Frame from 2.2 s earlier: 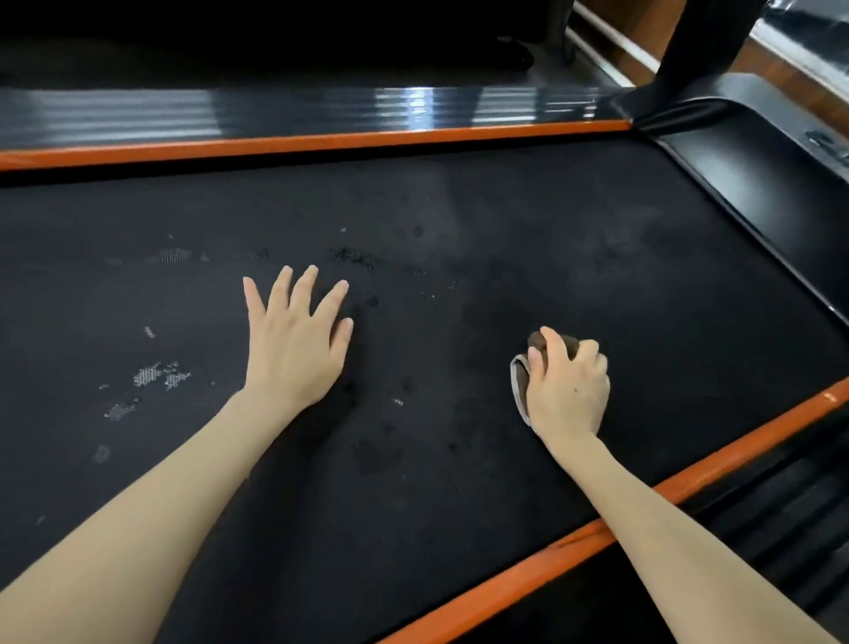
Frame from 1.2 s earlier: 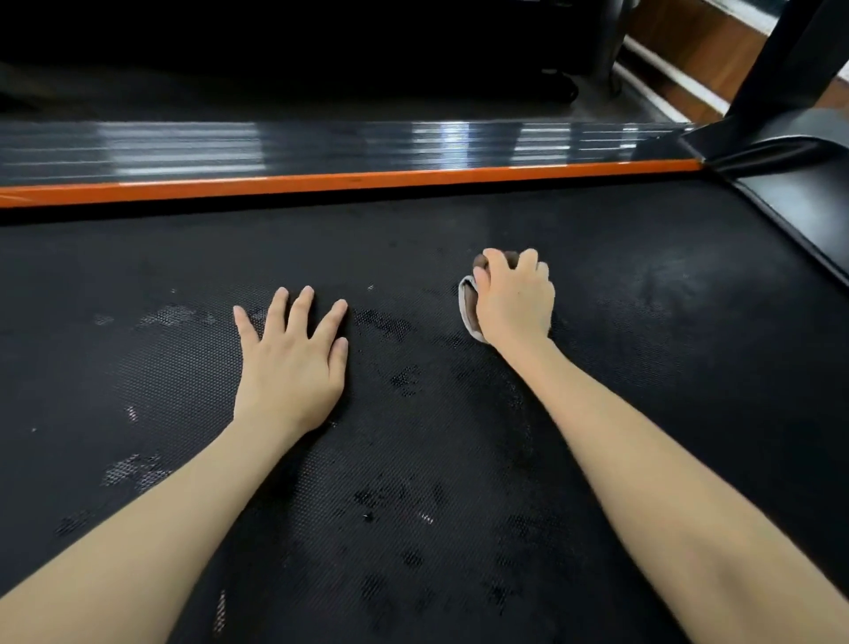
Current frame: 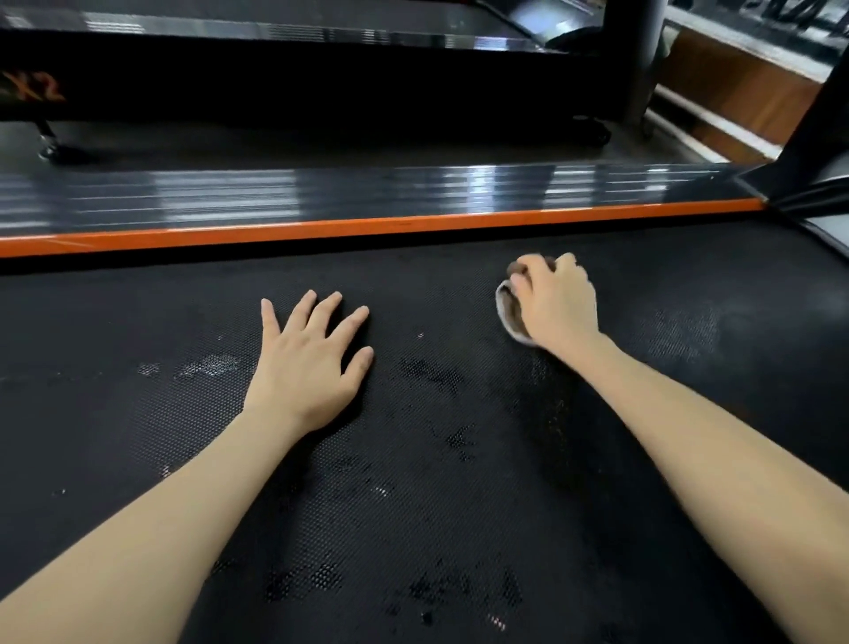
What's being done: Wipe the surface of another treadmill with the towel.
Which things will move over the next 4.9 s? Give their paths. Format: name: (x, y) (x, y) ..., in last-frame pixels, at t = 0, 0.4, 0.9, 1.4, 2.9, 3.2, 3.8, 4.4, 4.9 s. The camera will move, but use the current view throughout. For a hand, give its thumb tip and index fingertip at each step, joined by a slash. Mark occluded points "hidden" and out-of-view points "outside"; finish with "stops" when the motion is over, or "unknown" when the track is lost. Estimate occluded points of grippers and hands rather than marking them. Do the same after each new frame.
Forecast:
brown towel with light trim: (520, 296) (461, 254) (450, 326) (452, 454) (501, 496) outside outside (415, 528) outside
left hand: (371, 346)/(362, 305) (368, 348)/(359, 319) (367, 351)/(357, 327) (368, 349)/(364, 305) (324, 422)/(320, 373) outside/(233, 623) outside outside outside
right hand: (515, 274)/(524, 263) (451, 240)/(479, 222) (426, 337)/(435, 304) (422, 467)/(433, 423) (470, 498)/(490, 467) outside outside/(488, 632) (404, 506)/(444, 475) outside

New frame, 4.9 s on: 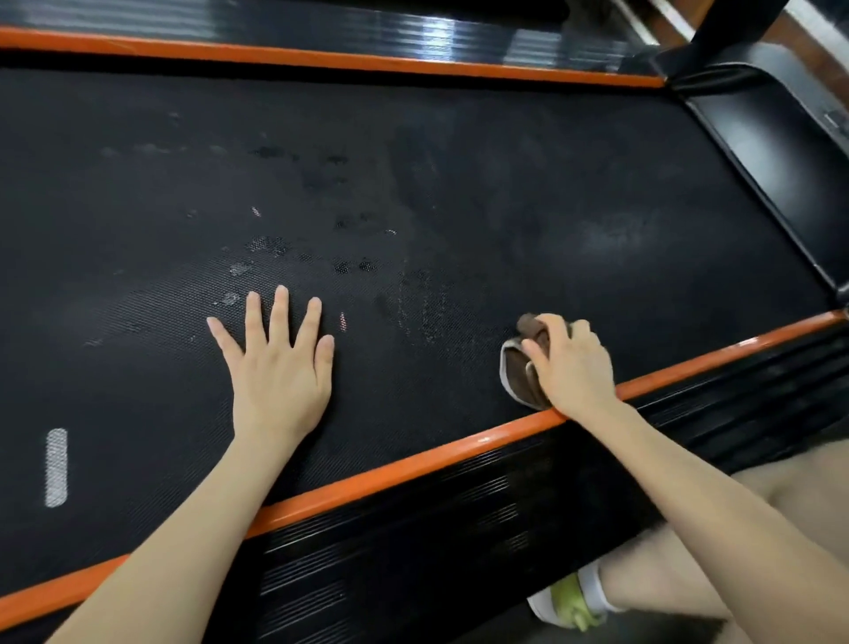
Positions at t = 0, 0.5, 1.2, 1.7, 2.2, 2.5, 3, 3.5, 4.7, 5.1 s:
brown towel with light trim: (529, 363) (430, 309) (389, 202) (392, 202) (388, 146) (405, 100) (350, 124) (433, 197) (484, 334) (371, 330)
left hand: (325, 337)/(307, 307) (327, 333)/(308, 309) (314, 207)/(300, 186) (313, 210)/(299, 193) (323, 159)/(313, 140) (326, 156)/(314, 137) (323, 151)/(315, 139) (316, 155)/(310, 133) (283, 318)/(273, 292) (283, 317)/(273, 291)
right hand: (525, 341)/(543, 322) (430, 284)/(436, 272) (382, 176)/(392, 169) (367, 196)/(388, 188) (368, 134)/(389, 126) (390, 85)/(414, 83) (338, 113)/(353, 102) (419, 183)/(428, 176) (473, 323)/(480, 307) (357, 325)/(362, 306)

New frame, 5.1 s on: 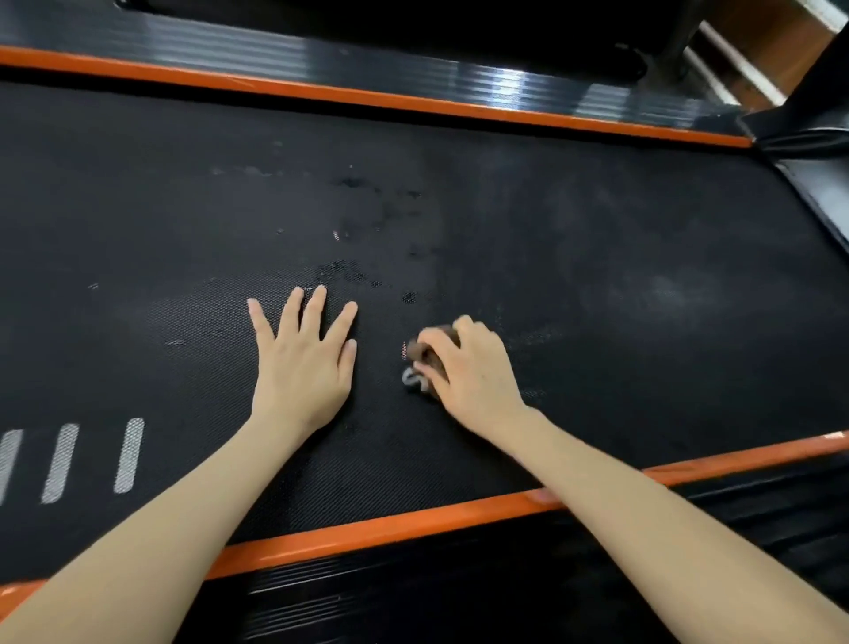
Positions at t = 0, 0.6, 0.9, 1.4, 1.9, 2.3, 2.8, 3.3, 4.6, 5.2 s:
brown towel with light trim: (431, 363) (407, 356) (425, 395) (408, 345) (431, 393) (456, 366) (527, 414) (411, 436) (396, 279) (399, 252)
left hand: (349, 339)/(342, 312) (344, 336)/(332, 307) (344, 336)/(332, 307) (342, 337)/(331, 303) (345, 336)/(335, 304) (342, 341)/(335, 313) (336, 340)/(332, 312) (329, 320)/(324, 297) (321, 262)/(319, 232) (320, 263)/(317, 237)
right hand: (418, 356)/(425, 337) (404, 348)/(403, 331) (416, 383)/(409, 368) (420, 384)/(392, 363) (437, 431)/(412, 417) (461, 353)/(445, 312) (506, 420)/(521, 390) (385, 425)/(413, 407) (366, 290)/(362, 275) (379, 252)/(378, 237)

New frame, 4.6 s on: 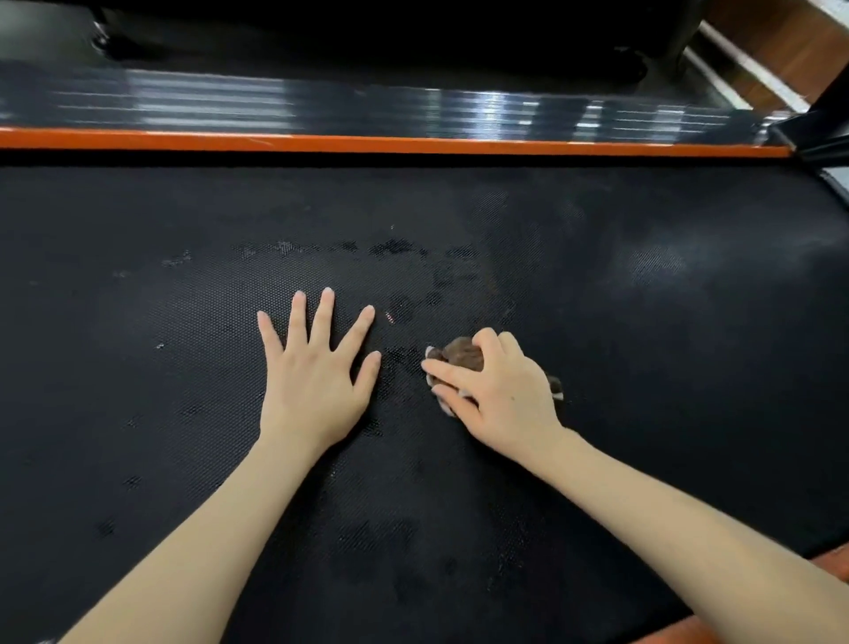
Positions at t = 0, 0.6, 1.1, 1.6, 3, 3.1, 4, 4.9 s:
brown towel with light trim: (466, 367) (462, 330) (467, 293) (446, 268) (403, 285) (430, 231) (389, 185) (392, 362)
left hand: (375, 351)/(365, 310) (374, 353)/(362, 316) (336, 294)/(325, 259) (335, 292)/(327, 257) (333, 295)/(326, 265) (333, 294)/(326, 265) (331, 293)/(324, 262) (326, 292)/(315, 249)
right hand: (434, 384)/(424, 362) (440, 333)/(433, 312) (445, 294)/(442, 277) (424, 269)/(423, 254) (386, 293)/(389, 276) (405, 228)/(414, 217) (354, 165)/(365, 156) (370, 376)/(378, 352)

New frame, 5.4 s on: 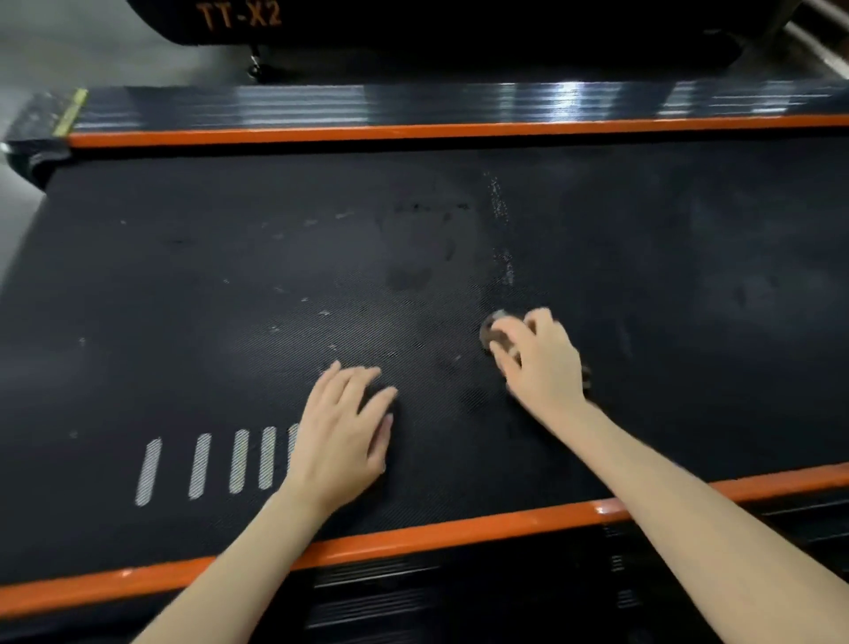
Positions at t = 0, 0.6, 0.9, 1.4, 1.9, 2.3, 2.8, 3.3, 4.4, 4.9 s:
brown towel with light trim: (511, 343) (449, 427) (450, 430) (549, 356) (490, 323) (493, 290) (472, 296) (462, 295) (476, 221) (465, 186)
left hand: (387, 408)/(385, 392) (350, 427)/(349, 402) (349, 428)/(348, 404) (349, 429)/(346, 404) (350, 426)/(350, 401) (349, 422)/(348, 397) (351, 426)/(352, 399) (351, 356)/(348, 345) (360, 272)/(352, 257) (358, 249)/(350, 232)
right hand: (497, 345)/(499, 328) (423, 444)/(437, 419) (415, 448)/(427, 416) (513, 365)/(529, 340) (465, 321)/(468, 314) (477, 279)/(483, 270) (450, 294)/(460, 286) (441, 294)/(453, 290) (456, 212)/(474, 206) (436, 169)/(441, 165)

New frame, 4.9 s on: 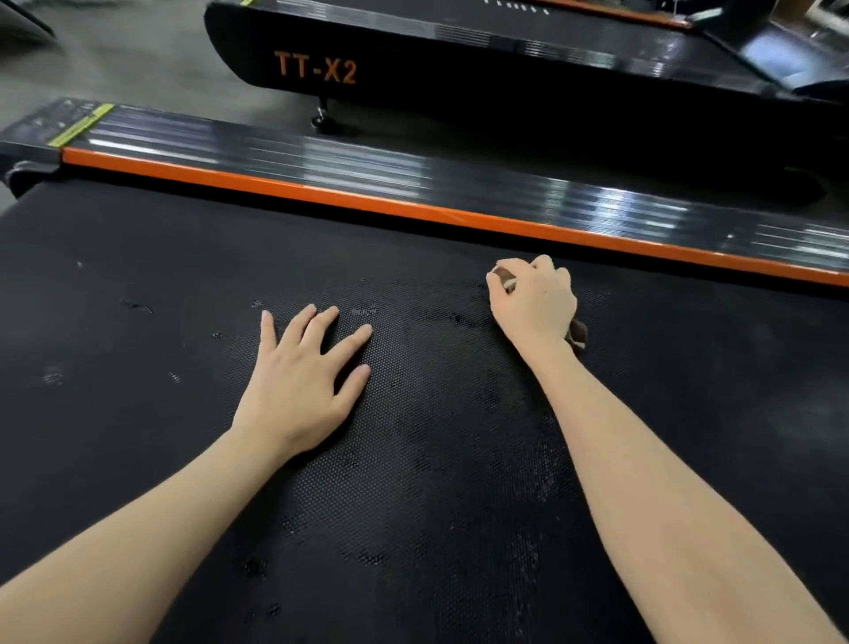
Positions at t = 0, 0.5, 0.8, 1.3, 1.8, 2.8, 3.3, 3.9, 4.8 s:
brown towel with light trim: (525, 297) (499, 273) (437, 324) (411, 276) (403, 468) outside outside outside (342, 389)
left hand: (367, 363)/(365, 330) (366, 363)/(366, 331) (367, 365)/(347, 329) (362, 365)/(345, 332) (339, 355)/(343, 323) (119, 607)/(160, 519) (116, 603)/(162, 518) (95, 520)/(129, 458) (91, 478)/(123, 446)
right hand: (493, 270)/(499, 264) (471, 253)/(481, 243) (411, 327)/(417, 319) (384, 271)/(391, 264) (374, 467)/(376, 452) outside outside outside (314, 379)/(330, 373)

